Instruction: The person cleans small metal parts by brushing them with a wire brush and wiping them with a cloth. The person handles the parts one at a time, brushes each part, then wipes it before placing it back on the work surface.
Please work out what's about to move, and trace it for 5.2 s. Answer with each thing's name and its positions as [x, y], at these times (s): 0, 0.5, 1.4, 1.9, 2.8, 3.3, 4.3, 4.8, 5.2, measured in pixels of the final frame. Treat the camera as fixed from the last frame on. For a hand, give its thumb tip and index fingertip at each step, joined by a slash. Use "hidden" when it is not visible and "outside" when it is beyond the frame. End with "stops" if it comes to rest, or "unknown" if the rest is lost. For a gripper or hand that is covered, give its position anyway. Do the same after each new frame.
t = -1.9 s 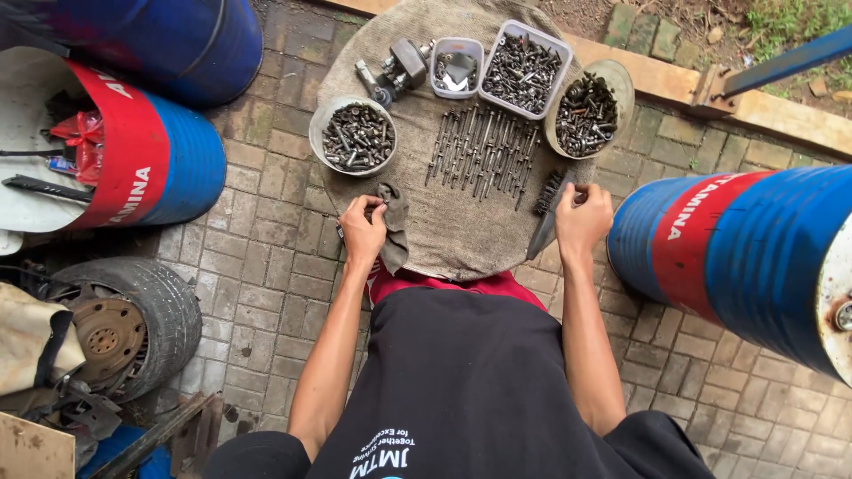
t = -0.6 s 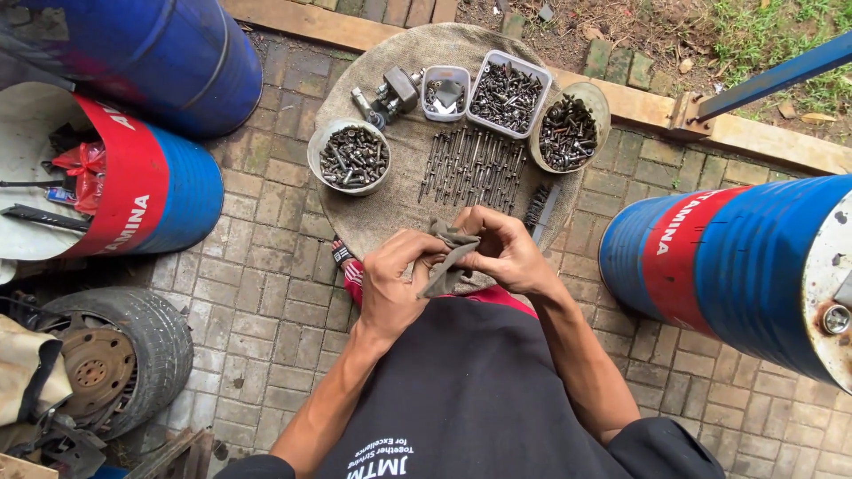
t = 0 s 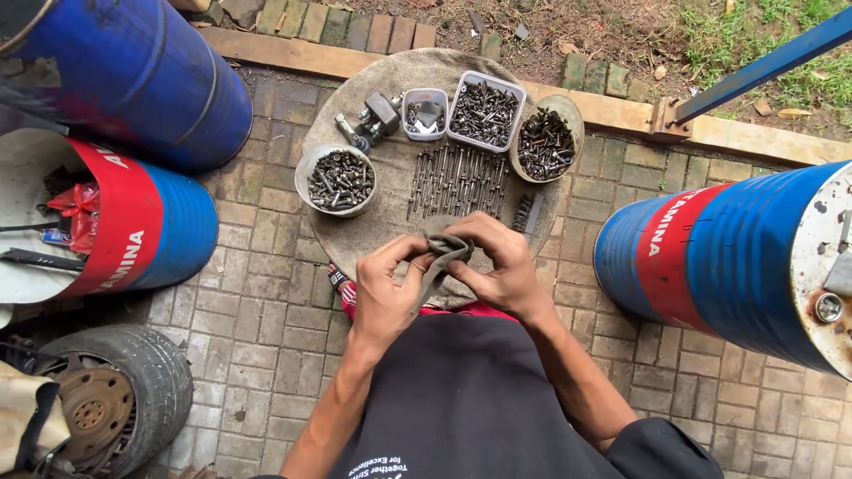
grey-brown wiping cloth: [442, 255] [469, 260] [476, 245] [489, 256] [476, 262] [499, 270] [431, 263] [418, 287] [412, 285]
small steel bolt: hidden [446, 257] [465, 262] [476, 251] [469, 273] [482, 256] [398, 250] [415, 257] [424, 243]
left hand: [430, 248]/[435, 256] [442, 246]/[449, 255] [458, 258]/[463, 267] [469, 244]/[474, 250] [465, 259]/[475, 270] [474, 250]/[481, 251] [390, 246]/[399, 245] [417, 258]/[413, 256] [414, 245]/[411, 248]
right hand: [437, 260]/[438, 238] [463, 252]/[460, 246] [480, 269]/[474, 266] [504, 249]/[495, 257] [477, 275]/[478, 280] [508, 248]/[508, 242] [431, 241]/[428, 238] [416, 263]/[412, 245] [424, 249]/[425, 237]

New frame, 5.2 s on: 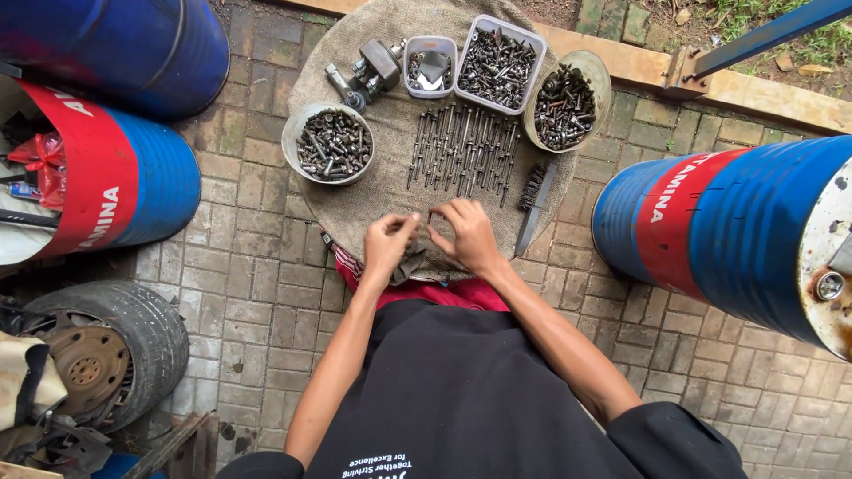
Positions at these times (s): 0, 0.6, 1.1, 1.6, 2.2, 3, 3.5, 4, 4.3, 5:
left hand: [417, 218]/[413, 220] [389, 213]/[377, 219] [388, 212]/[377, 217] [388, 210]/[377, 216] [391, 211]/[378, 215] [336, 134]/[330, 130] [327, 138]/[336, 113] [321, 150]/[334, 144] [338, 126]/[341, 126] [314, 139]/[315, 136]
right hand: [428, 223]/[430, 210] [424, 194]/[427, 180] [423, 193]/[425, 178] [474, 226]/[472, 197] [470, 238]/[483, 244] [457, 226]/[470, 236] stops

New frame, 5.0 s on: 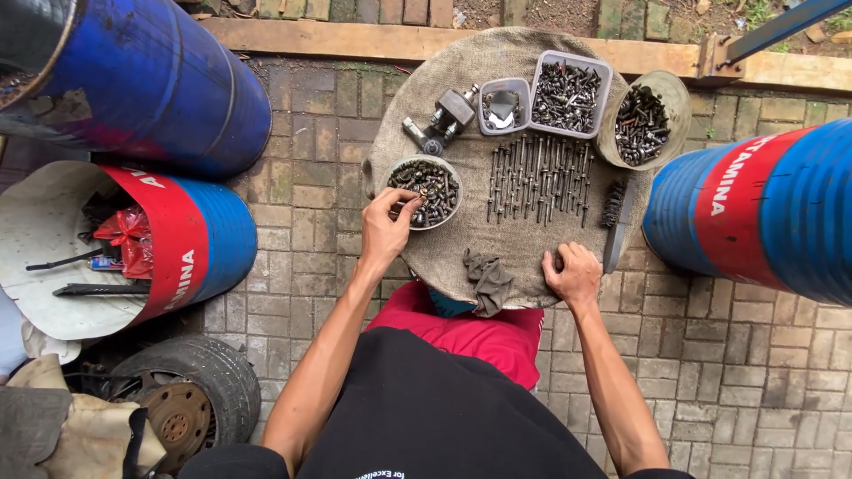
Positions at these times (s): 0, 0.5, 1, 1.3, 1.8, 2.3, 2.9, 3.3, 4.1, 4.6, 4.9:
grey-brown wiping cloth: [487, 279] [487, 279] [487, 279] [487, 279] [487, 279] [487, 279] [487, 279] [487, 279] [488, 284] [478, 294] [439, 281]
dark-handled wire brush: [616, 220] [616, 220] [622, 196] [619, 243] [522, 306] [536, 294] [550, 314] [529, 282] [557, 281] stops
short brassy bolt: [417, 201] [417, 238] [437, 266] [442, 262] [500, 301] [505, 328] [489, 336] [467, 317] [409, 277] [439, 300] [460, 302]
left hand: [419, 200]/[419, 197] [419, 244]/[418, 238] [438, 271]/[439, 265] [440, 269]/[443, 263] [497, 298]/[501, 300] [499, 322]/[506, 329] [484, 334]/[489, 341] [469, 320]/[468, 314] [413, 282]/[413, 276] [437, 303]/[438, 296] [458, 303]/[458, 307]
right hand: [546, 252]/[561, 264] [557, 245]/[562, 257] [604, 206]/[637, 198] [614, 224]/[634, 220] [538, 294]/[521, 305] [536, 274]/[552, 281] [543, 304]/[556, 312] [532, 259]/[528, 286] [487, 271]/[499, 258] [481, 289]/[479, 282] [464, 309]/[463, 298]

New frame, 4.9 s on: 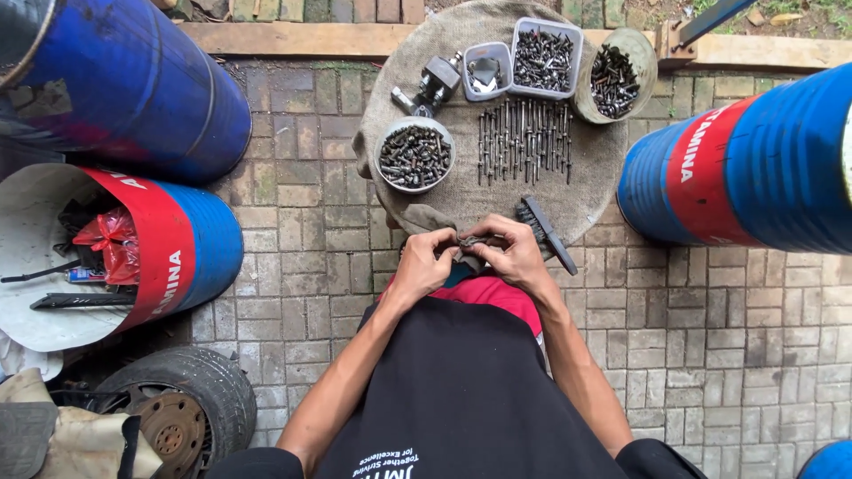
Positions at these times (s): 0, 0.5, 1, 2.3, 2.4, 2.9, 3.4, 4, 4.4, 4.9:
grey-brown wiping cloth: [439, 226] [506, 234] [482, 233] [476, 236] stops
short brassy bolt: [461, 242] [483, 225] [474, 184] [469, 118] [469, 117] hidden hidden hidden hidden hidden
long metal stud: hidden hidden hidden hidden hidden hidden hidden hidden [426, 149] [451, 173]
left hand: [458, 246]/[459, 250] [485, 229]/[491, 228] [479, 192]/[473, 180] [470, 128]/[470, 126] [472, 128]/[471, 126] [484, 126]/[481, 121] [424, 145]/[425, 141] [439, 147]/[433, 152] [410, 136]/[411, 135] [422, 156]/[427, 152]
right hand: [466, 245]/[464, 234] [513, 223]/[510, 199] [492, 236]/[497, 218] [490, 242]/[489, 222] [490, 242]/[489, 222] [490, 242]/[489, 222] [490, 242]/[489, 221] [495, 243]/[488, 220] [485, 243]/[491, 221] [487, 194]/[478, 172]

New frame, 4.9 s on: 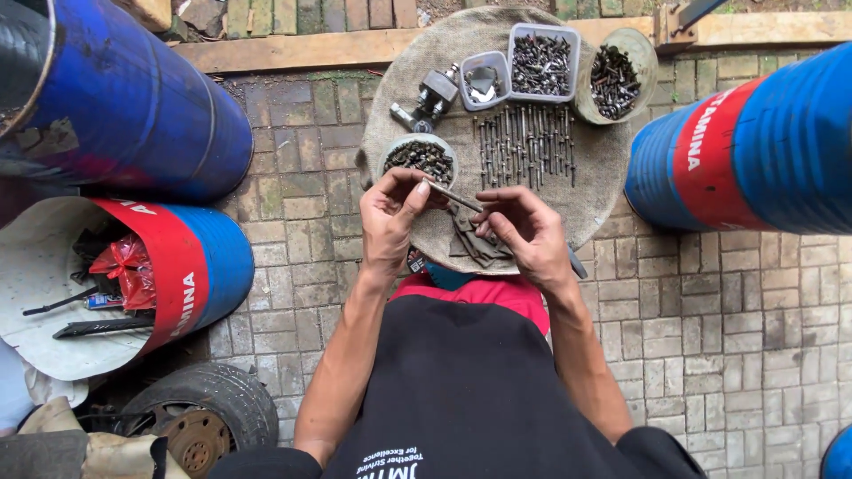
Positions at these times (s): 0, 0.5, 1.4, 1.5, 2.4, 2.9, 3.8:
dark-handled wire brush: [571, 257] [562, 248] [539, 225] [545, 232] [647, 202] [751, 185] outside
long metal stud: [454, 197] [527, 202] [510, 242] [502, 248] [569, 250] [676, 200] [690, 183]
left hand: [424, 183]/[428, 178] [511, 189]/[508, 182] [495, 221]/[493, 217] [484, 228]/[482, 224] [551, 234]/[558, 235] [664, 183]/[669, 185] [649, 158]/[663, 158]
right hand: [491, 216]/[481, 194] [568, 217]/[548, 204] [541, 232]/[539, 212] [563, 221]/[535, 223] [603, 221]/[625, 231] [719, 215]/[742, 220] [814, 50]/[848, 55]

